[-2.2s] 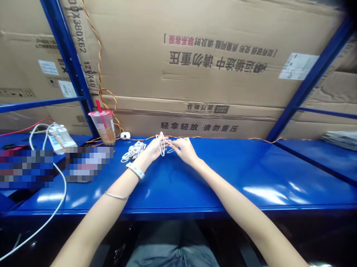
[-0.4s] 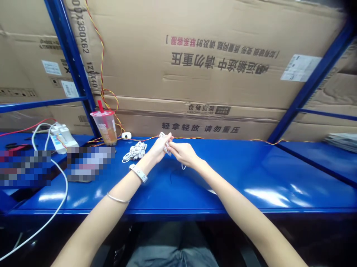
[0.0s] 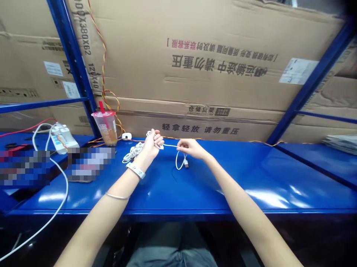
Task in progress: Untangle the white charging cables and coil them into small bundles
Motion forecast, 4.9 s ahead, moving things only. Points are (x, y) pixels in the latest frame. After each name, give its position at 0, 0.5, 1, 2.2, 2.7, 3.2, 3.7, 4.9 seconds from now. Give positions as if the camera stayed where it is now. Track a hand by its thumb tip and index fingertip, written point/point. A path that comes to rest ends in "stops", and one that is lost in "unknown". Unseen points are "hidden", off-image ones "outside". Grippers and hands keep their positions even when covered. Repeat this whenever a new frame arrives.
white charging cable: (161, 145) (160, 141) (176, 143) (158, 134) (149, 131) (167, 143) (169, 150) (174, 147)
left hand: (153, 128)/(157, 131) (156, 123)/(159, 128) (183, 139)/(180, 147) (146, 112)/(150, 127) (157, 117)/(146, 121) (171, 131)/(175, 142) (181, 153)/(178, 152) (181, 143)/(182, 152)
right hand: (176, 149)/(179, 150) (189, 144)/(190, 145) (186, 134)/(186, 135) (172, 145)/(172, 140) (162, 160)/(161, 156) (177, 137)/(175, 139) (175, 145)/(171, 141) (178, 137)/(182, 141)

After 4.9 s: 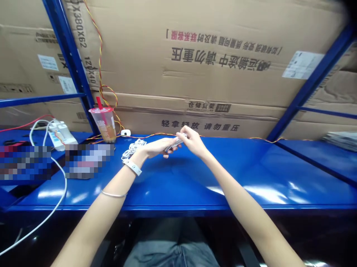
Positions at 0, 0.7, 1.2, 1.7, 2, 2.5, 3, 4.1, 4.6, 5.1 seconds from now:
white charging cable: (173, 144) (181, 139) (164, 127) (166, 132) (175, 137) (176, 135) (178, 136) (184, 139) (178, 134) (176, 134)
black twist tie: (172, 169) (172, 169) (172, 166) (176, 137) (177, 139) (177, 138) (177, 140) (182, 141) (176, 137) (174, 136)
left hand: (180, 139)/(182, 148) (181, 144)/(180, 143) (163, 130)/(165, 134) (169, 133)/(168, 138) (178, 138)/(178, 143) (177, 137)/(176, 142) unknown
right hand: (177, 134)/(182, 138) (180, 131)/(186, 135) (175, 166)/(174, 163) (176, 139)/(178, 141) (179, 138)/(178, 139) (176, 137)/(186, 133) (177, 141)/(186, 135) (183, 139)/(181, 139) (178, 139)/(174, 140) (176, 139)/(174, 142)

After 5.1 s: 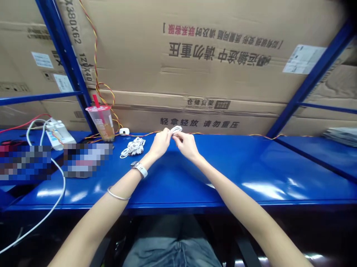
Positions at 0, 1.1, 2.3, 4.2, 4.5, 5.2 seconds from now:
white charging cable: (175, 131) (174, 139) (177, 140) (153, 127) (152, 139) (149, 146)
left hand: (171, 132)/(172, 136) (175, 141)/(174, 144) (175, 145)/(173, 144) (156, 127)/(160, 130) (153, 142)/(151, 144) (140, 135)/(134, 138)
right hand: (175, 137)/(173, 140) (176, 137)/(177, 139) (175, 140)/(179, 141) (182, 131)/(178, 135) (181, 132)/(178, 136) (167, 146)/(166, 144)

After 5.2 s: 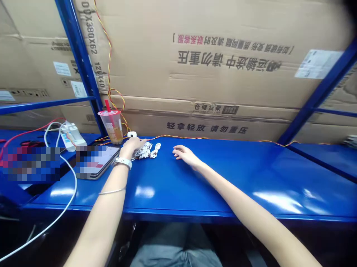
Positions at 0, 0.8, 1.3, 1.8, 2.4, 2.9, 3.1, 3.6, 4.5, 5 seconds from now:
white charging cable: hidden hidden hidden hidden hidden hidden hidden (167, 149) (188, 149) (189, 145)
pile of coiled white cables: (143, 151) (151, 150) (152, 150) (155, 151) (153, 149) (155, 146) (157, 146) (157, 145) (152, 149) (152, 149)
left hand: (147, 139)/(140, 142) (154, 145)/(154, 144) (155, 148)/(151, 147) (147, 144)/(144, 144) (145, 149)/(146, 144) (148, 164)/(150, 147) (150, 160)/(149, 146) (157, 160)/(164, 145) (186, 144)/(189, 145) (193, 146)/(191, 143)
right hand: (174, 150)/(172, 149) (149, 156)/(152, 144) (158, 149)/(158, 141) (166, 156)/(163, 147) (158, 159)/(155, 147) (157, 157)/(154, 147) (157, 158)/(155, 146) (166, 150)/(164, 147) (194, 152)/(190, 145) (194, 148)/(190, 144)

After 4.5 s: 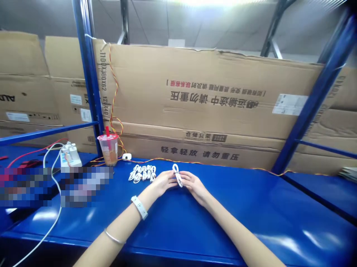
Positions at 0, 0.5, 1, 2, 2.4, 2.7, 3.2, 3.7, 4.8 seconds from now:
white charging cable: (177, 176) (178, 172) (182, 176) (178, 176) (178, 177) (178, 176) (176, 174) (174, 174) (163, 169)
black twist tie: (177, 176) (179, 172) (183, 175) (184, 177) (185, 176) (186, 175) (187, 174) (187, 174) (189, 194)
left hand: (176, 170)/(179, 171) (182, 173)/(181, 169) (185, 179)/(185, 175) (183, 173)/(183, 174) (183, 173)/(179, 173) (183, 174)/(178, 173) (181, 172)/(174, 171) (181, 169)/(181, 171) (169, 160)/(169, 164)
right hand: (181, 180)/(179, 172) (182, 176)/(179, 171) (184, 176)/(181, 176) (184, 176)/(185, 179) (185, 175)/(187, 179) (186, 174)/(189, 178) (186, 174)/(189, 177) (187, 173)/(191, 176) (186, 190)/(188, 193)

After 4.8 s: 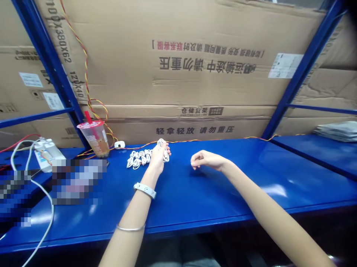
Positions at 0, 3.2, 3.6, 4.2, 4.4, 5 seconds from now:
white charging cable: (163, 150) (198, 152) (202, 153) stops
right hand: (191, 166)/(193, 169) (244, 149)/(247, 151) (248, 150)/(251, 150) (223, 142)/(225, 137) (193, 157)/(189, 148) (191, 157)/(189, 149)

